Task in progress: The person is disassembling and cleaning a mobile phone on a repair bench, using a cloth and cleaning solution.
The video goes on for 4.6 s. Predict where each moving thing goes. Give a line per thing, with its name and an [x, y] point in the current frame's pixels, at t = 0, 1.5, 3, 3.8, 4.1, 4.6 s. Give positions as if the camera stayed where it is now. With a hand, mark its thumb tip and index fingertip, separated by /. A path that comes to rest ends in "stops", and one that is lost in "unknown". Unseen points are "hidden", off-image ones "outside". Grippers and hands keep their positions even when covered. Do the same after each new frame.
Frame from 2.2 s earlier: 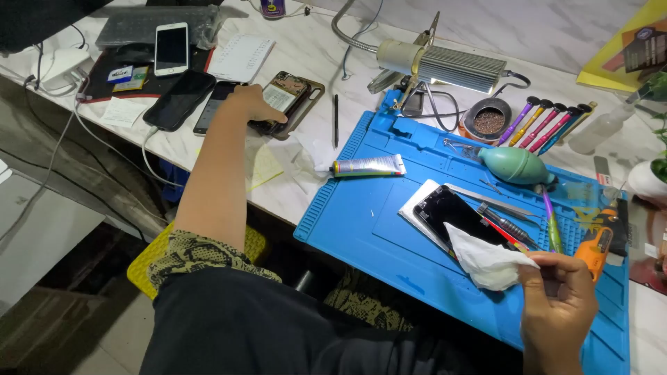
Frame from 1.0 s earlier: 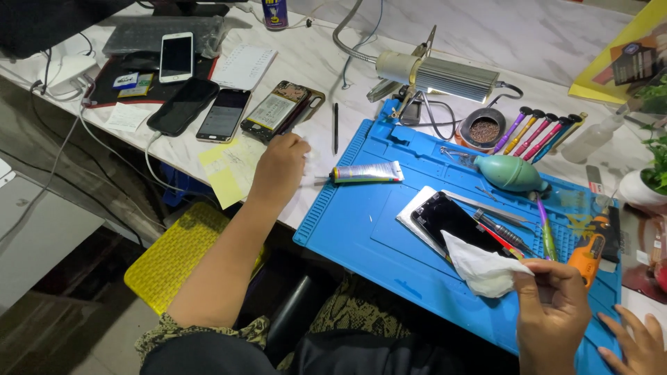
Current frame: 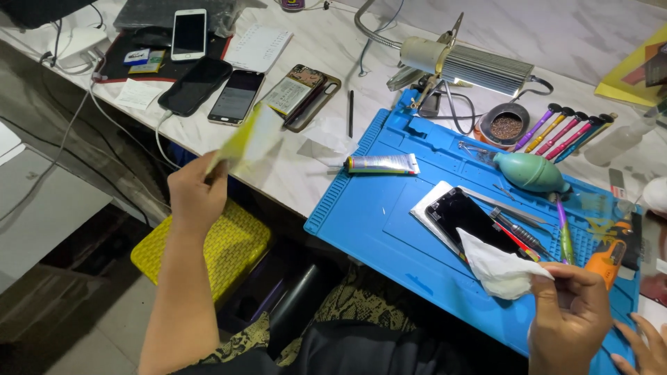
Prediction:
white cleaning tissue: [499, 268] [566, 248] [445, 208] [458, 233] [481, 212] [441, 201]
yellow paper note: [246, 141] [362, 113] stops
left hand: [223, 167]/[228, 149] [406, 177]/[425, 145] [431, 221]/[430, 217] [427, 204]/[441, 179] [422, 207]/[432, 203] [420, 215]/[427, 216]
right hand: [537, 271]/[551, 270] [600, 279]/[610, 279] [452, 201]/[439, 206] [454, 231]/[449, 239] [484, 204]/[473, 204] [446, 204]/[449, 213]

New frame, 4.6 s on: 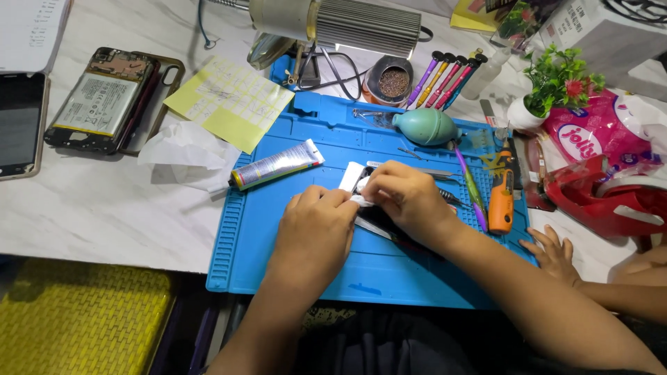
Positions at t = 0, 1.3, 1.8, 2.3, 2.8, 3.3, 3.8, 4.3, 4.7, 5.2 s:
white cleaning tissue: [362, 192] [368, 208] [407, 223] [389, 211] [473, 255] [481, 228] [432, 239] [372, 200] [447, 167] [427, 226]
left hand: [346, 217]/[354, 216] [345, 223]/[354, 221] [350, 221]/[357, 219] [356, 219]/[352, 227] [362, 220]/[361, 218] [362, 217]/[363, 217] [362, 217]/[363, 217] [356, 217]/[353, 221] [363, 218]/[368, 199] [412, 236]/[411, 223]
right hand: [368, 192]/[375, 203] [377, 238]/[360, 203] [412, 249]/[402, 226] [393, 248]/[381, 210] [489, 252]/[472, 249] [509, 230]/[484, 219] [445, 237]/[423, 236] [374, 200]/[369, 199] [465, 177]/[466, 155] [424, 253]/[439, 206]

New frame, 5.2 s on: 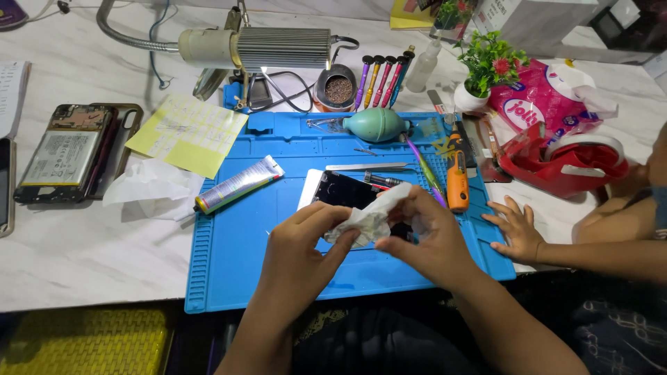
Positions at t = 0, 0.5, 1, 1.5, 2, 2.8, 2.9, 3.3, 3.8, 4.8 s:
white cleaning tissue: [370, 219] [386, 252] [362, 223] [360, 226] [361, 223] [362, 239] [363, 239] [362, 239] [362, 236] [362, 210]
clear needle-tip squeeze bottle: [422, 68] [422, 68] [422, 68] [420, 67] [453, 96] [455, 183] [454, 184] [454, 183] [455, 82] [410, 90]
left hand: [356, 230]/[354, 219] [352, 244]/[381, 254] [365, 233]/[330, 200] [353, 228]/[336, 194] [350, 226]/[318, 177] [354, 236]/[327, 186] [355, 238]/[328, 187] [354, 238]/[329, 187] [354, 237]/[328, 188] [355, 229]/[331, 194]
right hand: [373, 245]/[381, 198] [408, 242]/[391, 249] [417, 167]/[425, 144] [412, 76]/[435, 47] [443, 115]/[457, 76] [462, 161]/[438, 175] [464, 158]/[440, 172] [480, 161]/[448, 176] [443, 102]/[462, 72] [378, 212]/[395, 199]

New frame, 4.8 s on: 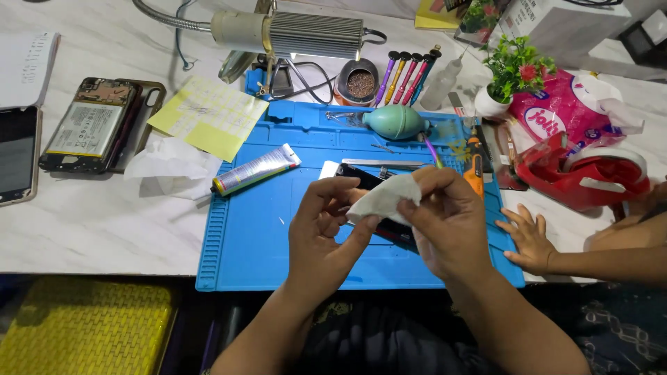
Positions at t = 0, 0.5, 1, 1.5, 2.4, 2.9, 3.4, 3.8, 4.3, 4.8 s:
white cleaning tissue: [385, 200] [366, 192] [349, 188] [343, 170] [404, 225] [417, 206] [374, 212] [331, 191] [380, 221] [444, 215]
left hand: [376, 218]/[356, 181] [333, 212]/[337, 200] [332, 212]/[332, 205] [327, 211]/[327, 212] [342, 221]/[346, 209] [340, 215]/[342, 200] [330, 210]/[331, 193] [329, 210]/[330, 193] [331, 211]/[331, 193] [339, 227]/[343, 203]
right hand: [399, 204]/[417, 193] [362, 207]/[363, 208] [356, 190]/[353, 196] [354, 173]/[347, 177] [419, 241]/[403, 224] [433, 212]/[418, 210] [386, 216]/[375, 218] [340, 193]/[333, 194] [389, 227]/[379, 234] [463, 226]/[446, 215]

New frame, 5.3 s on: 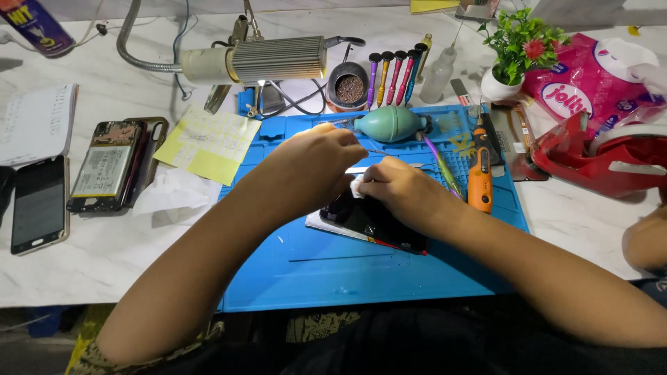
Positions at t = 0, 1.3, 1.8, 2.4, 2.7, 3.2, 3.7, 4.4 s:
white cleaning tissue: [357, 186] [457, 185] [387, 200] [376, 181] [366, 183] [346, 210] [420, 147] [441, 148]
black and teal Vivo phone: [373, 221] [382, 189] [377, 169] [386, 186] [390, 178] [375, 155] [381, 169] [384, 178]
left hand: [353, 180]/[360, 164] [357, 224]/[382, 174] [346, 170]/[379, 186] [339, 172]/[394, 189] [339, 173]/[392, 211] [344, 159]/[376, 157] [346, 167]/[376, 167] [360, 175]/[400, 171]
right hand: [377, 190]/[371, 192] [472, 198]/[461, 191] [396, 220]/[386, 207] [378, 210]/[370, 186] [365, 214]/[364, 185] [346, 240]/[337, 217] [438, 162]/[418, 148] [454, 158]/[439, 149]

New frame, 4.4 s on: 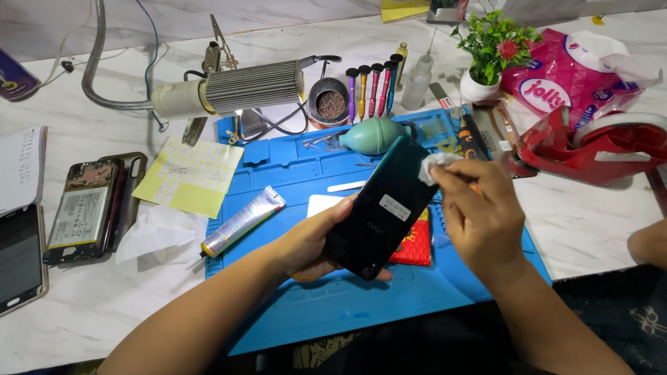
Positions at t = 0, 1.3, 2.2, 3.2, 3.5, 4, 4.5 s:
white cleaning tissue: [437, 167] [372, 221] [416, 193] [453, 226] stops
black and teal Vivo phone: [384, 207] [405, 213] [382, 206] [382, 196] [382, 217] [370, 248] [366, 246]
clear plastic film with yellow print: [442, 138] [442, 138] [442, 138] [442, 138] [451, 152] [492, 145] [462, 231]
left hand: [357, 202]/[396, 191] [364, 237]/[390, 257] [330, 194]/[391, 201] [366, 226]/[342, 172] [369, 246]/[367, 177] [343, 276]/[380, 197] [351, 254]/[363, 169]
right hand: [450, 174]/[435, 167] [371, 256]/[364, 232] [431, 210]/[410, 202] [452, 182]/[448, 141] [461, 171]/[457, 148] [515, 163]/[514, 134] [540, 255]/[516, 201]

